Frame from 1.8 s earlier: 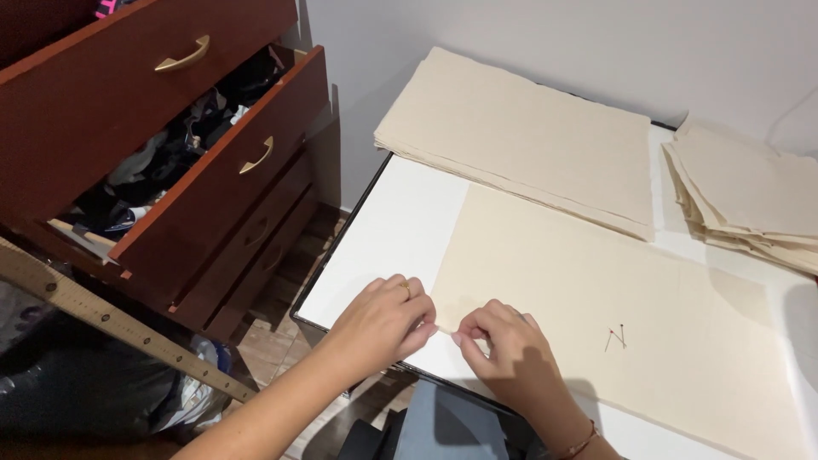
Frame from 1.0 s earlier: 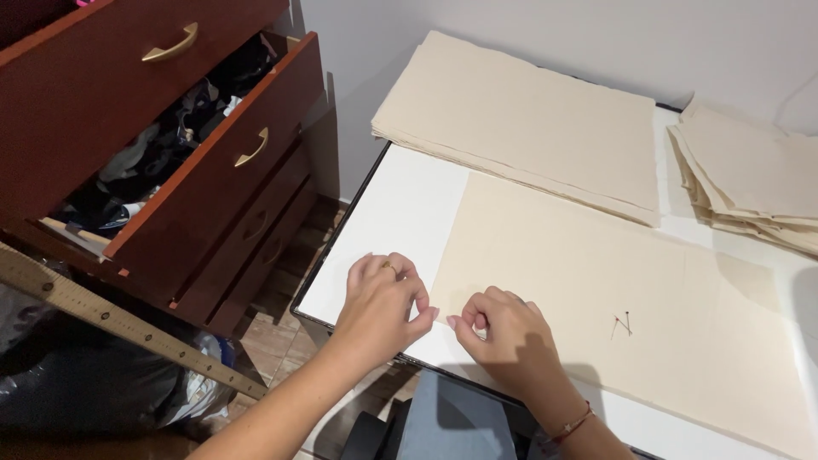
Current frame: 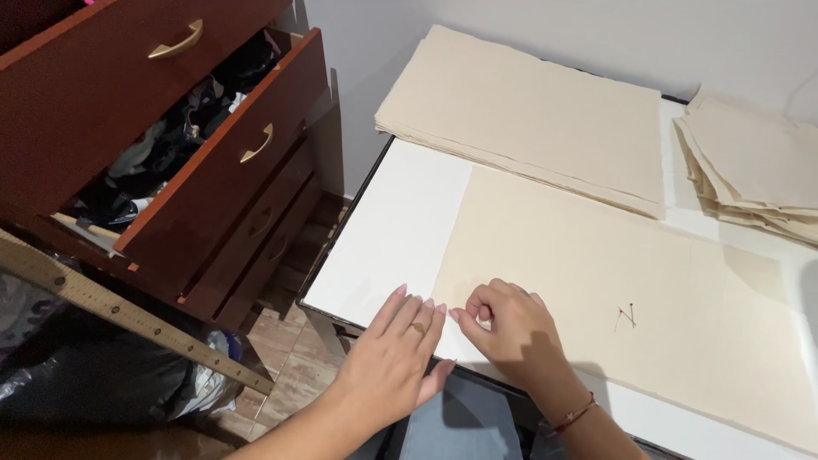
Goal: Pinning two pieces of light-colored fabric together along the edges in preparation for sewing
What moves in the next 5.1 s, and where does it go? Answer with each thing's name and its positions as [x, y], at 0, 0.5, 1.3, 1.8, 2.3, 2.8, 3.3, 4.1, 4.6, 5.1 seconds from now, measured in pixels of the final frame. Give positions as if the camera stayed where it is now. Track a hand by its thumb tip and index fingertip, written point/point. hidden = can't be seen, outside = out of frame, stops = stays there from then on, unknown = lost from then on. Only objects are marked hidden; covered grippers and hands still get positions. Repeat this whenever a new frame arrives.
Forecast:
black-headed sewing pin: [633, 314] [633, 314] [633, 314] [633, 314] hidden hidden hidden [501, 280] [505, 322] [491, 325]
left hand: [455, 362]/[443, 307] [477, 405]/[465, 312] [477, 423]/[494, 317] [482, 431]/[504, 324] [476, 425]/[505, 323] [476, 421]/[505, 322] [479, 420]/[505, 320] [478, 417]/[507, 320] [483, 414]/[505, 319] [467, 382]/[446, 305]
right hand: [457, 312]/[474, 327] [484, 324]/[498, 333] [516, 342]/[530, 343] [522, 336]/[536, 349] [627, 306]/[634, 316] [633, 303]/[623, 315] [574, 281]/[571, 285] [514, 276]/[511, 284] [515, 336]/[512, 335] [508, 329]/[507, 340]

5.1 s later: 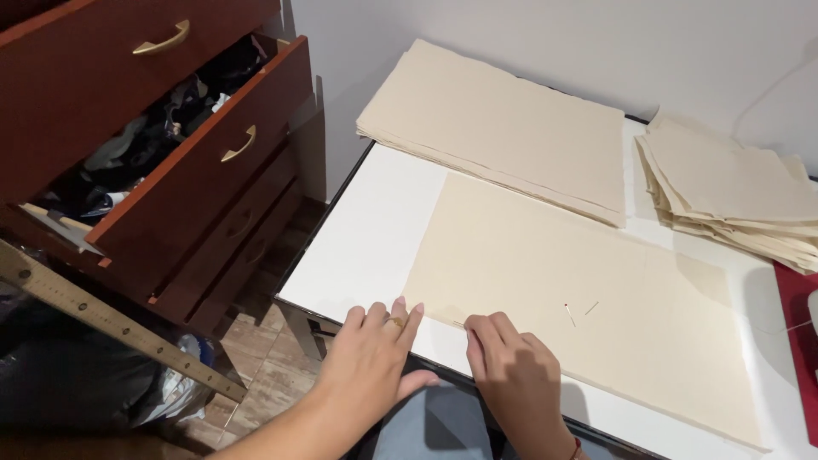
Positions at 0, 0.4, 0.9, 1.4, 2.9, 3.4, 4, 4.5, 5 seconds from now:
black-headed sewing pin: [460, 323] [450, 318] [450, 322] [446, 320] [443, 318] [444, 318] [434, 315] [428, 318] [428, 318]
left hand: [438, 381]/[420, 305] [442, 389]/[434, 309] [441, 384]/[430, 311] [441, 386]/[431, 312] [447, 380]/[430, 309] [454, 378]/[438, 312] [420, 342]/[403, 299] [496, 388]/[486, 333] [510, 410]/[494, 333]
right hand: [476, 327]/[476, 338] [468, 320]/[463, 324] [466, 326]/[465, 329] [477, 323]/[458, 323] [465, 319]/[454, 322] [452, 324]/[453, 311] [472, 337]/[447, 318] [496, 350]/[502, 344] [503, 340]/[517, 352]

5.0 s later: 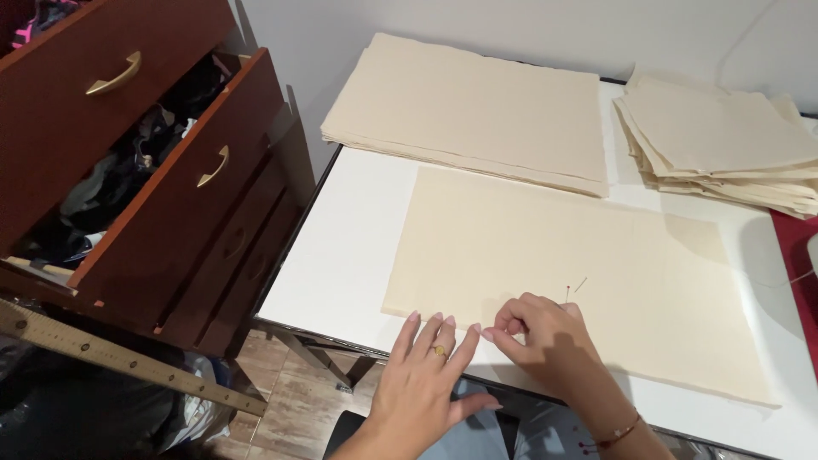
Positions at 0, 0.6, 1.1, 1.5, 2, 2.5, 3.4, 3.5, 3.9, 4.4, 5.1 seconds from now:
left hand: [499, 403]/[474, 326] [511, 414]/[483, 332] [522, 416]/[503, 337] [530, 415]/[524, 344] [550, 425]/[549, 349] [569, 434]/[562, 351] [595, 448]/[584, 358] [604, 453]/[585, 356] [624, 452]/[607, 360] [630, 449]/[607, 361] [635, 444]/[614, 364]
right hand: [487, 331]/[503, 342] [515, 345]/[526, 348] [534, 351]/[543, 353] [537, 356]/[553, 352] [558, 355]/[577, 359] [580, 356]/[598, 363] [618, 368]/[626, 373] [616, 367]/[628, 374] [628, 371]/[640, 375] [638, 372]/[643, 378] [588, 288]/[592, 285]

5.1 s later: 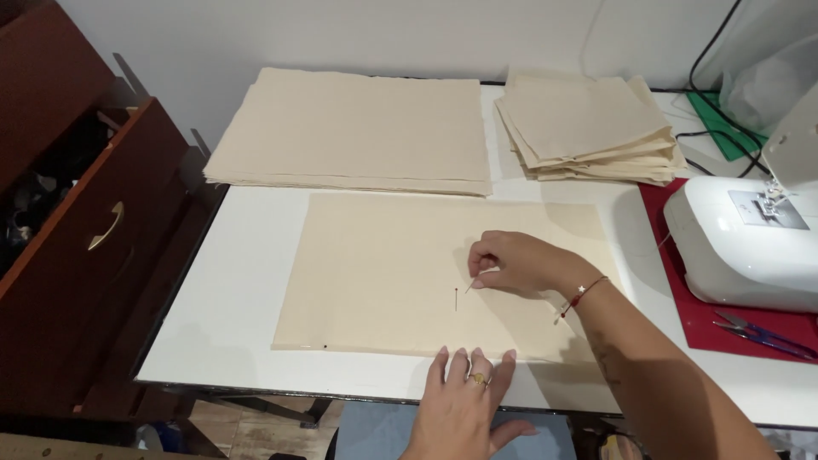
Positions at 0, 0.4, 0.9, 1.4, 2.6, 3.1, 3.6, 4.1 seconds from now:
thin silver sewing pin: [470, 284] [480, 279] [513, 350] [496, 353] [487, 356] stops
left hand: [535, 428]/[509, 353] [532, 422]/[508, 353] [527, 417]/[507, 353] [501, 409]/[480, 364] [500, 413]/[477, 367] [498, 412]/[476, 364] [493, 415]/[471, 380] [493, 411]/[468, 387]
right hand: [475, 285]/[480, 281] [487, 281]/[493, 285] [529, 360]/[518, 354] [524, 367]/[511, 351] [525, 367]/[498, 352] [525, 371]/[499, 351] [517, 367]/[494, 351] [518, 369]/[497, 351]

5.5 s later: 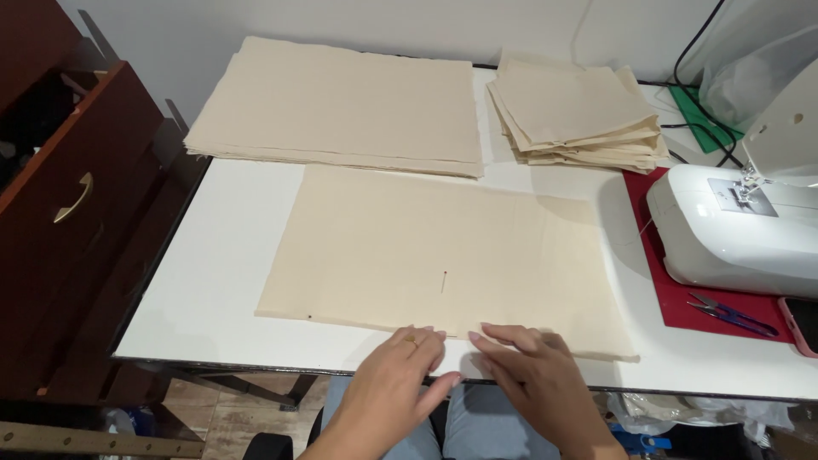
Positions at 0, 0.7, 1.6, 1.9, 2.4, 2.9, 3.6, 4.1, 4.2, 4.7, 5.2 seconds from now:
cream rectangular fabric piece: [447, 258] [408, 260] stops
thin silver sewing pin: [458, 337] hidden [420, 338] stops
left hand: [458, 373]/[433, 369] [459, 384]/[454, 358] [493, 408]/[477, 343] [501, 418]/[482, 345] [510, 414]/[501, 348] [528, 412]/[521, 350] [542, 426]/[534, 352] [553, 421]/[538, 349] [556, 425]/[546, 352] [567, 429]/[555, 355] [572, 430]/[568, 353]
right hand: [487, 363]/[472, 338] [473, 356]/[472, 352] [502, 348]/[510, 351] [511, 349]/[521, 357] [528, 354]/[534, 357] [538, 355]/[542, 358] [556, 353]/[560, 358] [574, 357]/[576, 362] [579, 356]/[580, 361] [566, 357]/[584, 360] [580, 357]/[596, 350]

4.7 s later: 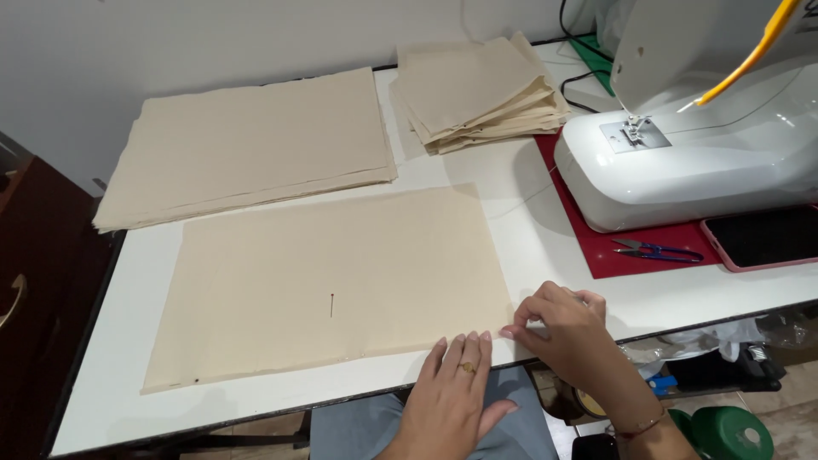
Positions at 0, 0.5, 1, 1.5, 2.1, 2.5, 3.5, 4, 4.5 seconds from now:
cream rectangular fabric piece: [330, 276] [328, 276] [336, 277] [352, 271] [340, 277] [340, 274] [340, 277] [341, 276] [347, 275]
red-headed sewing pin: [332, 304] [332, 304] [332, 304] [339, 300] [517, 294] [515, 331] [495, 337] [490, 337] [489, 333]
left hand: [517, 405]/[488, 336] [525, 404]/[502, 331] [537, 396]/[515, 326] [532, 387]/[518, 336] [538, 382]/[515, 327] [540, 388]/[513, 331] [518, 401]/[486, 363] [514, 395]/[476, 384] [515, 393]/[486, 362]
right hand: [505, 334]/[521, 332] [519, 330]/[530, 320] [384, 291]/[372, 284] [336, 292]/[345, 298] [543, 294]/[522, 288] [534, 338]/[521, 329] [534, 333]/[502, 327] [513, 329]/[502, 332] [504, 333]/[493, 331]

